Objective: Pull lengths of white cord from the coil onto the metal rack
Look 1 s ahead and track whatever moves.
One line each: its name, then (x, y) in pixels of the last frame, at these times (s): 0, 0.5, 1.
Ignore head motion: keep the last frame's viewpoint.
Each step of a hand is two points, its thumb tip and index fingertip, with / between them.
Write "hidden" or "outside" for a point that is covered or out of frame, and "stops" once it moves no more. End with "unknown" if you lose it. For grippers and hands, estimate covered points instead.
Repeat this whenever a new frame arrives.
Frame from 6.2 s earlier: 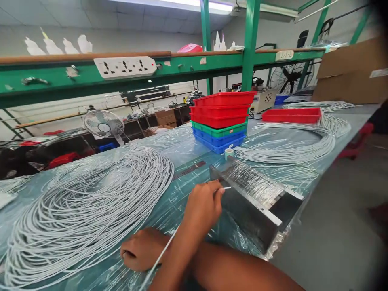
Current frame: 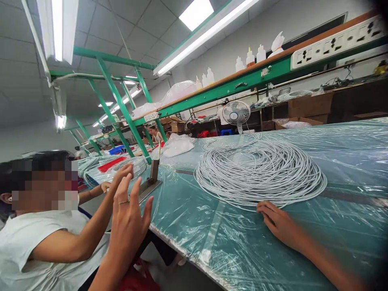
white cord length: hidden (145, 202) (305, 231)
left hand: (150, 194)/(144, 177) (204, 225)/(204, 227) outside
right hand: (262, 216)/(255, 213) (263, 211)/(257, 212) (266, 212)/(264, 208)

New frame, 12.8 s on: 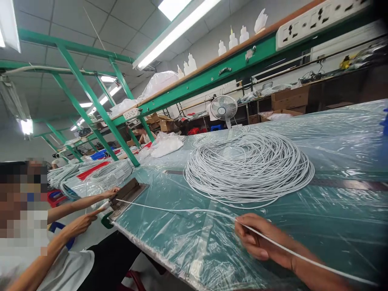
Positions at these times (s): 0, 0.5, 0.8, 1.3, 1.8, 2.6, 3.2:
white cord length: (242, 223) (283, 233) hidden hidden hidden hidden hidden
white cord length: hidden hidden hidden (75, 174) (75, 174) (291, 234) outside
right hand: (236, 215)/(244, 233) (351, 162)/(358, 171) unknown

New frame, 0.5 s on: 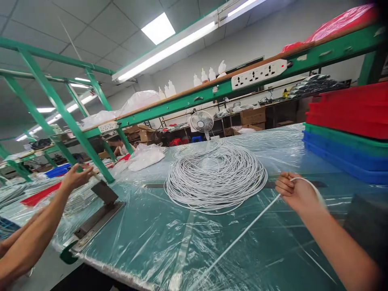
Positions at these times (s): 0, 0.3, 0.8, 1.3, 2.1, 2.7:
white cord length: hidden hidden (42, 200) (42, 200) (240, 227) (299, 234)

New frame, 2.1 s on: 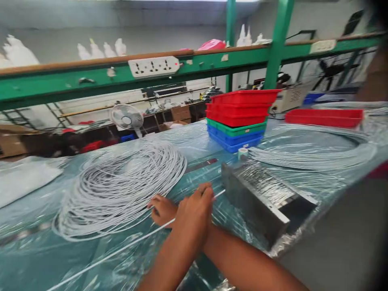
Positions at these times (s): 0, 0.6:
white cord length: (124, 248) (177, 222)
left hand: (202, 195)/(208, 200) (228, 189)/(233, 189)

